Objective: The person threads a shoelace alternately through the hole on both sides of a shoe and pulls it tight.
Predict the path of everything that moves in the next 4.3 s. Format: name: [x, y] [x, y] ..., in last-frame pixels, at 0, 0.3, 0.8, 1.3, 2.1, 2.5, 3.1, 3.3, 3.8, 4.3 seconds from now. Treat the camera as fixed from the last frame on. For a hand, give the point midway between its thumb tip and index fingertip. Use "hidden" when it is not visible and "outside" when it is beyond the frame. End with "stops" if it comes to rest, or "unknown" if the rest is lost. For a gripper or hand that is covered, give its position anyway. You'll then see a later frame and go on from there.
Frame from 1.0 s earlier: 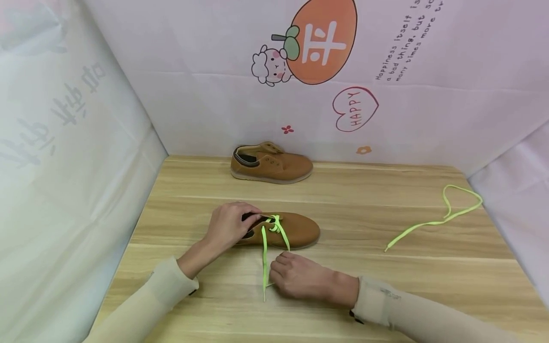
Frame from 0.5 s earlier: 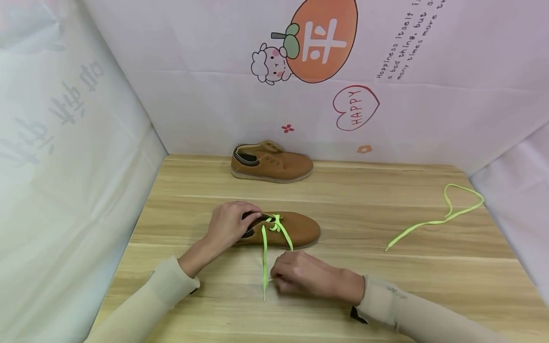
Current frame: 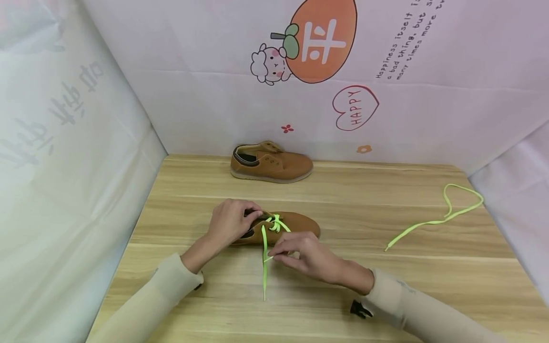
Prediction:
right hand: [276, 258] [279, 244] [282, 219] [278, 220] [277, 218] [276, 217] [272, 216] stops

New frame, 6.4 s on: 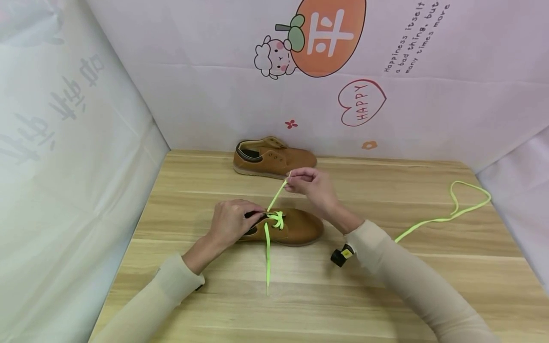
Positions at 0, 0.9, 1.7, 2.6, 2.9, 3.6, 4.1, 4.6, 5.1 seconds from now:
brown leather shoe: [275, 228] [275, 228] [275, 228] [275, 228] [274, 228] [270, 227] [270, 227] [287, 219] [327, 202]
neon green shoelace: [275, 218] [275, 217] [275, 217] [276, 219] [276, 219] [275, 219] [275, 219] [294, 211] [332, 193]
left hand: [269, 213] [269, 213] [269, 213] [269, 211] [263, 208] [246, 224] [245, 226] [264, 219] [302, 200]
right hand: [294, 178] [320, 155] [310, 167] [289, 195] [294, 196] [304, 227] [305, 227] [323, 218] [359, 200]

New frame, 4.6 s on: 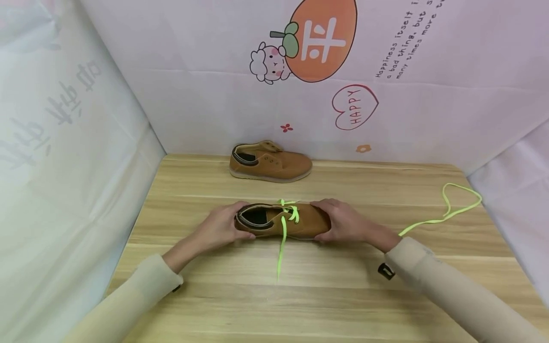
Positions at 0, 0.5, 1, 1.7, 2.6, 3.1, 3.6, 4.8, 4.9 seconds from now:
brown leather shoe: [283, 221] [322, 204] [348, 192] [366, 183] stops
neon green shoelace: [290, 213] [327, 196] [356, 186] [375, 178] stops
left hand: [260, 222] [298, 203] [328, 190] [345, 182] [333, 170] [279, 144] [241, 152] [251, 162] [250, 162]
right hand: [318, 220] [353, 203] [377, 194] [396, 188] [393, 171] [349, 153] [319, 157] [302, 167] [302, 166]

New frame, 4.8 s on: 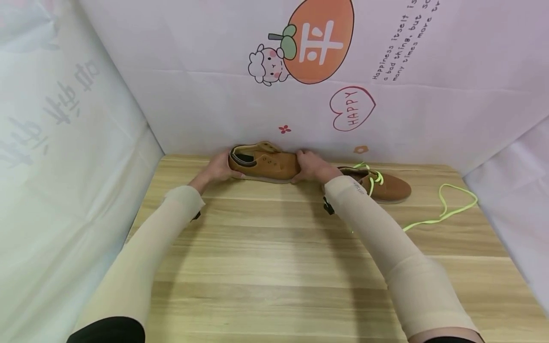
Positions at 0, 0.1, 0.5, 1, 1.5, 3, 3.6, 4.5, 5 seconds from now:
brown leather shoe: [268, 164] [267, 164] [266, 164] [264, 178] [266, 204] [276, 227] stops
left hand: [249, 163] [248, 163] [247, 162] [242, 178] [241, 205] [251, 221] [266, 223] [282, 229] [285, 231]
right hand: [300, 168] [300, 167] [300, 169] [303, 185] [309, 210] [325, 224] [372, 230] [397, 246] [392, 243]

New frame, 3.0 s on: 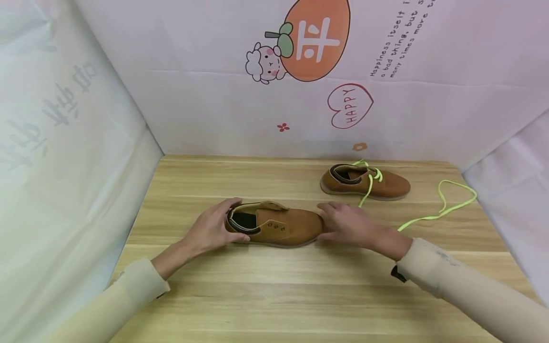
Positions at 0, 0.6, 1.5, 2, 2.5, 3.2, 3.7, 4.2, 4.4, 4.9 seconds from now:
neon green shoelace: [442, 213] [442, 213] [442, 213] [441, 214] [435, 222] [412, 231] [398, 239] [390, 242] [388, 243] [385, 243]
left hand: [250, 219] [266, 221] [282, 227] stops
right hand: [324, 221] [371, 227] [396, 242] [391, 239] [362, 233] [327, 238] [303, 241] [297, 240] [295, 241] [291, 238]

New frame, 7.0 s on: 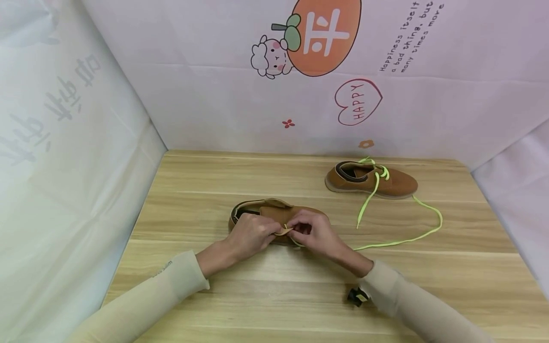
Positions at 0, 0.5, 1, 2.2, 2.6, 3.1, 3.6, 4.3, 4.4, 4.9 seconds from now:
neon green shoelace: [389, 244] [390, 244] [381, 244] [290, 238] [289, 234] stops
left hand: [284, 233] [287, 233] [286, 233] [284, 232] [286, 231] [287, 209] [290, 203] [290, 200] [289, 199] [289, 196]
right hand: [293, 231] [292, 229] [297, 217] [361, 150] [370, 144] [356, 164] [345, 178] [322, 202] [319, 204] [303, 212]

